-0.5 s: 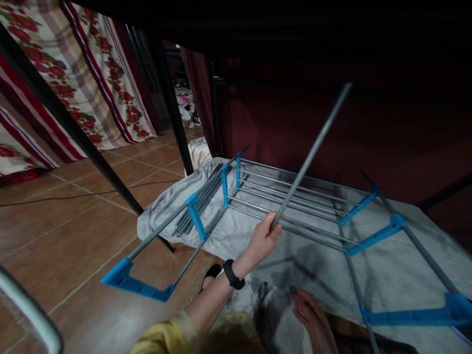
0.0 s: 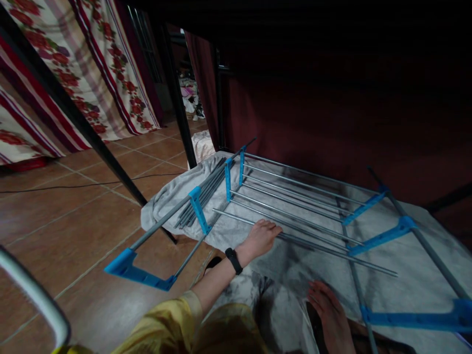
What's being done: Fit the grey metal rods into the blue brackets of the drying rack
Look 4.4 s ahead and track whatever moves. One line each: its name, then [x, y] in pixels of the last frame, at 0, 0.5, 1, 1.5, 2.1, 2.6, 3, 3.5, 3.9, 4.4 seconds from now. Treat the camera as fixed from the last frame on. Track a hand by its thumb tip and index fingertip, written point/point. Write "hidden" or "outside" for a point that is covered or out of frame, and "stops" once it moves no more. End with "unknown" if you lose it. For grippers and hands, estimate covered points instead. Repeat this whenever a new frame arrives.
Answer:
grey metal rod: [302, 241] [282, 241] [280, 242] [284, 243] [283, 238] [275, 235] [275, 234] [282, 238] [285, 242] [287, 244]
left hand: [273, 236]/[281, 235] [271, 239]/[276, 242] [270, 240]/[271, 241] [259, 235]/[264, 236] [241, 228]/[247, 224] [241, 229]/[248, 225] [242, 228]/[248, 225] [246, 231]/[251, 229] [249, 232]/[252, 231] [253, 235]/[252, 234]
right hand: [320, 295]/[318, 286] [334, 281]/[331, 277] [334, 268]/[335, 269] [338, 264]/[339, 265] [341, 257]/[345, 263] [339, 254]/[342, 257] [338, 253]/[340, 256] [337, 256]/[339, 260] unknown

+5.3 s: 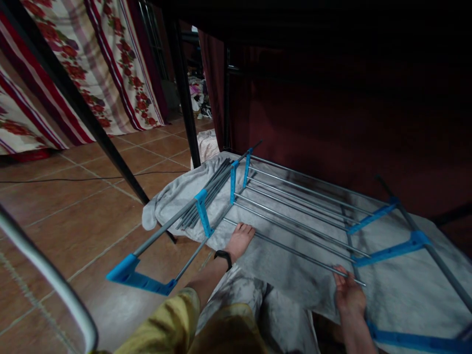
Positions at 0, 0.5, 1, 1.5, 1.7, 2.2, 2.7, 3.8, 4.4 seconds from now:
grey metal rod: [291, 250] [288, 247] [281, 242] [277, 240] [278, 239] [278, 240] [280, 244] [288, 247] [288, 248]

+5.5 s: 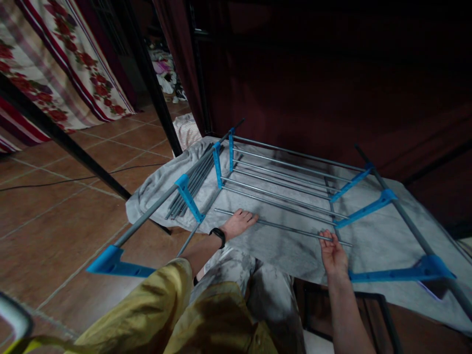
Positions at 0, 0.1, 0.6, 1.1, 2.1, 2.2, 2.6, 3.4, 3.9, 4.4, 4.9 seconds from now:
grey metal rod: [282, 227] [282, 227] [282, 227] [282, 227] [282, 227] [282, 228] [281, 229] [283, 228] [274, 219] [271, 216] [266, 216]
left hand: [249, 222]/[257, 218] [249, 222]/[257, 218] [248, 222]/[257, 217] [248, 222]/[255, 220] [249, 223]/[258, 219] [249, 223]/[259, 220] [249, 224]/[260, 223] [247, 221]/[255, 219] [236, 210]/[237, 207] [226, 204]/[221, 196] [226, 205]/[223, 203]

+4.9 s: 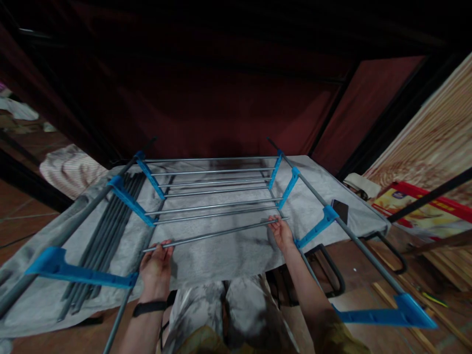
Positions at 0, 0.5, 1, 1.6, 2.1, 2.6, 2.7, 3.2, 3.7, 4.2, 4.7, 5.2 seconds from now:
grey metal rod: [217, 234] [216, 234] [226, 233] [226, 233] [225, 232] [225, 232] [225, 233] [226, 233] [220, 234] [213, 232] [204, 228] [177, 223]
left hand: [165, 246]/[159, 247] [167, 248]/[162, 250] [169, 246]/[163, 251] [171, 247]/[164, 249] [170, 247]/[163, 250] [169, 248]/[166, 248] [171, 248]/[168, 245] [182, 245]/[180, 242] [172, 236]/[176, 234] [155, 226]/[165, 223] [177, 224]/[174, 218] [190, 226]/[186, 220]
right hand: [277, 218]/[277, 219] [276, 217]/[279, 222] [276, 219]/[278, 221] [274, 220]/[280, 225] [275, 219]/[278, 223] [276, 219]/[277, 221] [276, 219]/[278, 222] [269, 225]/[271, 223] [273, 229]/[272, 230] [280, 237]/[284, 236] [278, 242]/[281, 238] [262, 250]/[263, 247]

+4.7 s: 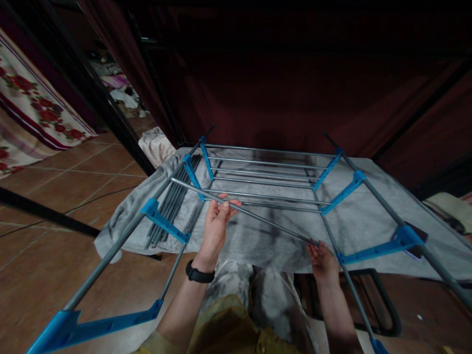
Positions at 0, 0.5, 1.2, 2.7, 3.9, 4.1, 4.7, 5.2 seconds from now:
grey metal rod: [246, 211] [225, 201] [210, 185] [314, 130] [267, 229] [270, 232] [252, 226] [246, 221]
left hand: [229, 202]/[227, 197] [240, 206]/[236, 200] [250, 216]/[245, 208] [229, 230]/[235, 226] [203, 220]/[202, 212] [204, 214]/[197, 207] [204, 208]/[199, 204] [211, 205]/[206, 199]
right hand: [317, 247]/[320, 244] [298, 249]/[299, 247] [278, 248]/[277, 248] [293, 227]/[291, 221] [315, 236]/[317, 237] [314, 242]/[317, 241] [311, 245]/[313, 243] [311, 247]/[314, 244]

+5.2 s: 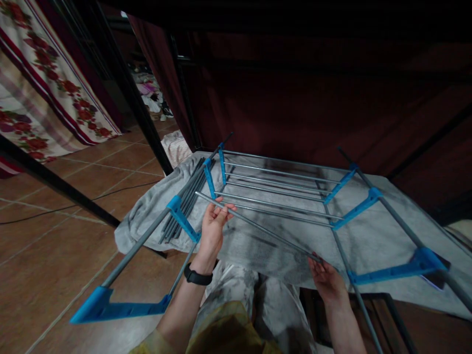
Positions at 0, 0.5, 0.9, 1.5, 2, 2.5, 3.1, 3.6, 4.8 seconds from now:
grey metal rod: [258, 226] [247, 218] [236, 212] [224, 201] [220, 189] [221, 168] [247, 128] [314, 152] [281, 227]
left hand: [228, 207]/[223, 201] [238, 209]/[231, 201] [251, 217]/[243, 207] [255, 218]/[247, 208] [263, 226]/[257, 216] [271, 240]/[265, 227] [264, 245]/[266, 228] [243, 245]/[250, 233] [217, 232]/[224, 227]
right hand: [322, 261]/[325, 258] [315, 258]/[318, 259] [309, 255]/[311, 256] [302, 256]/[304, 255] [289, 258]/[290, 257] [277, 256]/[277, 254] [276, 252]/[274, 251] [307, 228]/[306, 222] [324, 227]/[326, 227]

